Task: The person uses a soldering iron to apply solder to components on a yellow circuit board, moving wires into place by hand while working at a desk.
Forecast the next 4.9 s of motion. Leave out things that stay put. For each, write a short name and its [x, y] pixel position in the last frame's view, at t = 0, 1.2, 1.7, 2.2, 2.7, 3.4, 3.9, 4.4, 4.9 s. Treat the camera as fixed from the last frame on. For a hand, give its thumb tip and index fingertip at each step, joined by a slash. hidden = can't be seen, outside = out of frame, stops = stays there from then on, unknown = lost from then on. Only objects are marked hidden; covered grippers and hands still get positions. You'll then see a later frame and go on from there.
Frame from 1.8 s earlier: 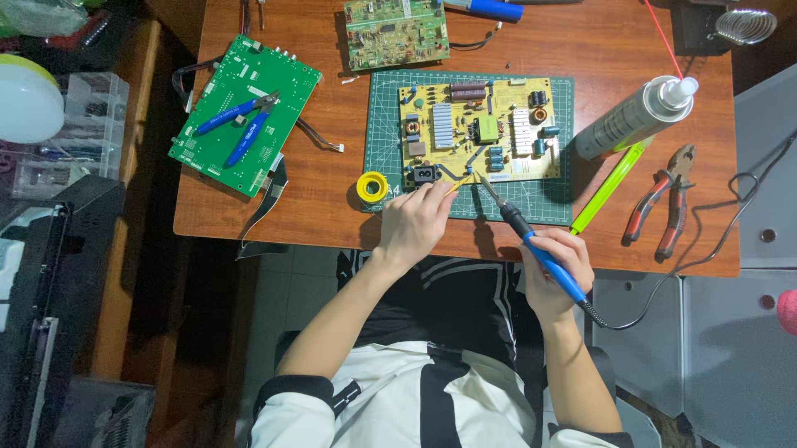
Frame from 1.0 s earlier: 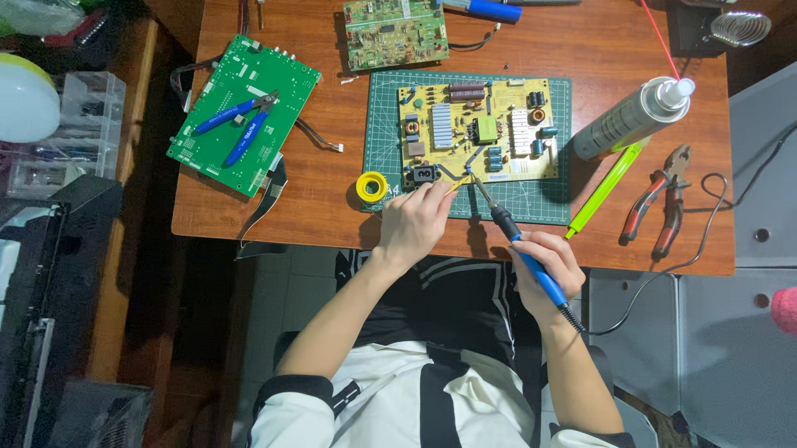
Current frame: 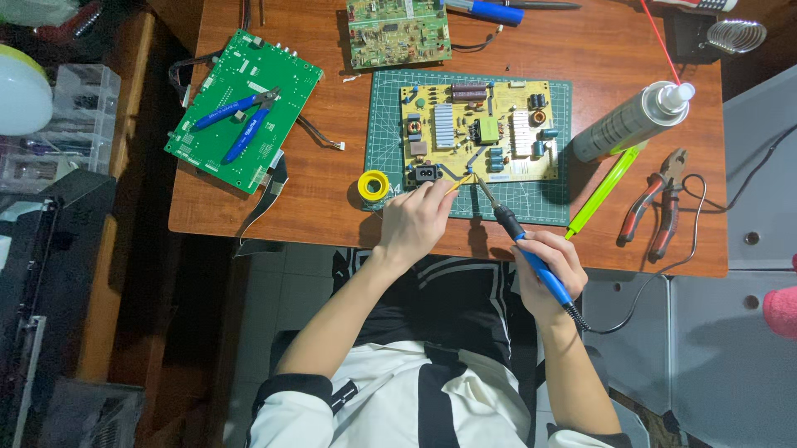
blue soldering iron: [523, 244] [519, 244] [525, 244] [535, 240] [557, 231] [560, 224] [559, 216] [559, 216] [555, 224]
right hand: [511, 241]/[518, 242] [507, 242]/[514, 245] [516, 241]/[523, 242] [525, 239]/[534, 240] [551, 230]/[561, 225] [555, 220]/[564, 218] [550, 211]/[561, 208] [553, 212]/[562, 212] [550, 217]/[559, 218]

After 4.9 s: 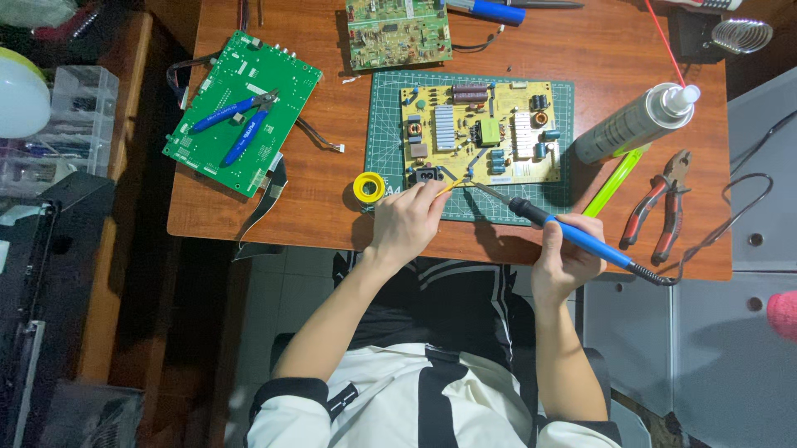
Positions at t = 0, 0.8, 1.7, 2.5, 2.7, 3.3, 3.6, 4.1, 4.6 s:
blue soldering iron: [558, 227] [563, 224] [560, 225] [556, 224] [558, 225] [568, 224] stops
yellow tweezers: [447, 188] [446, 188] [446, 188] [447, 187] [447, 187] [449, 189] [444, 178] [454, 148] [462, 151]
left hand: [446, 192]/[443, 190] [446, 191]/[442, 191] [448, 192]/[445, 191] [448, 191]/[444, 190] [448, 191]/[445, 190] [449, 192]/[447, 190] [446, 183]/[453, 169] [469, 165]/[466, 163] [471, 167]/[468, 170]
right hand: [553, 220]/[562, 221] [562, 218]/[567, 218] [554, 218]/[561, 218] [550, 217]/[559, 217] [552, 219]/[560, 218] [569, 219]/[575, 219] [577, 221]/[581, 222] stops

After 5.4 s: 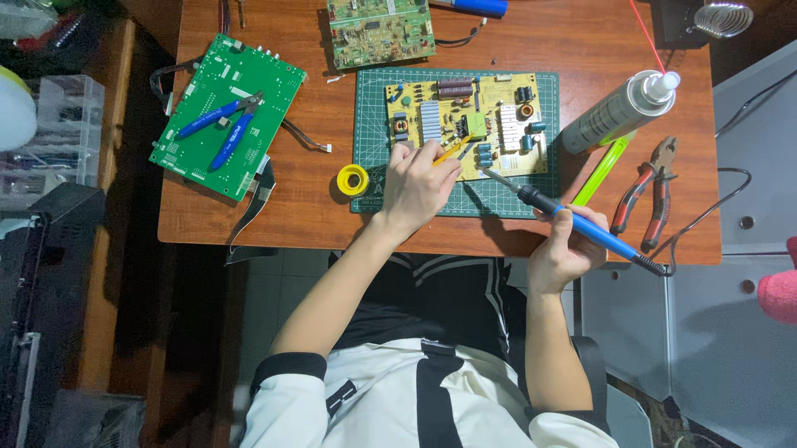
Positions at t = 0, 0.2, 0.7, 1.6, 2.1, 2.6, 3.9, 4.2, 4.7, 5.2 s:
blue soldering iron: [565, 215] [567, 216] [567, 214] [566, 205] [558, 209] [552, 209] stops
yellow tweezers: [451, 151] [445, 148] [436, 186] stops
left hand: [457, 165]/[458, 168] [452, 166]/[458, 162] [441, 186]/[440, 182] stops
right hand: [567, 211]/[570, 212] [568, 211]/[571, 213] [573, 210]/[575, 211] [568, 201]/[570, 198] [560, 203]/[566, 200] [550, 202]/[559, 201] [549, 201]/[555, 198] stops

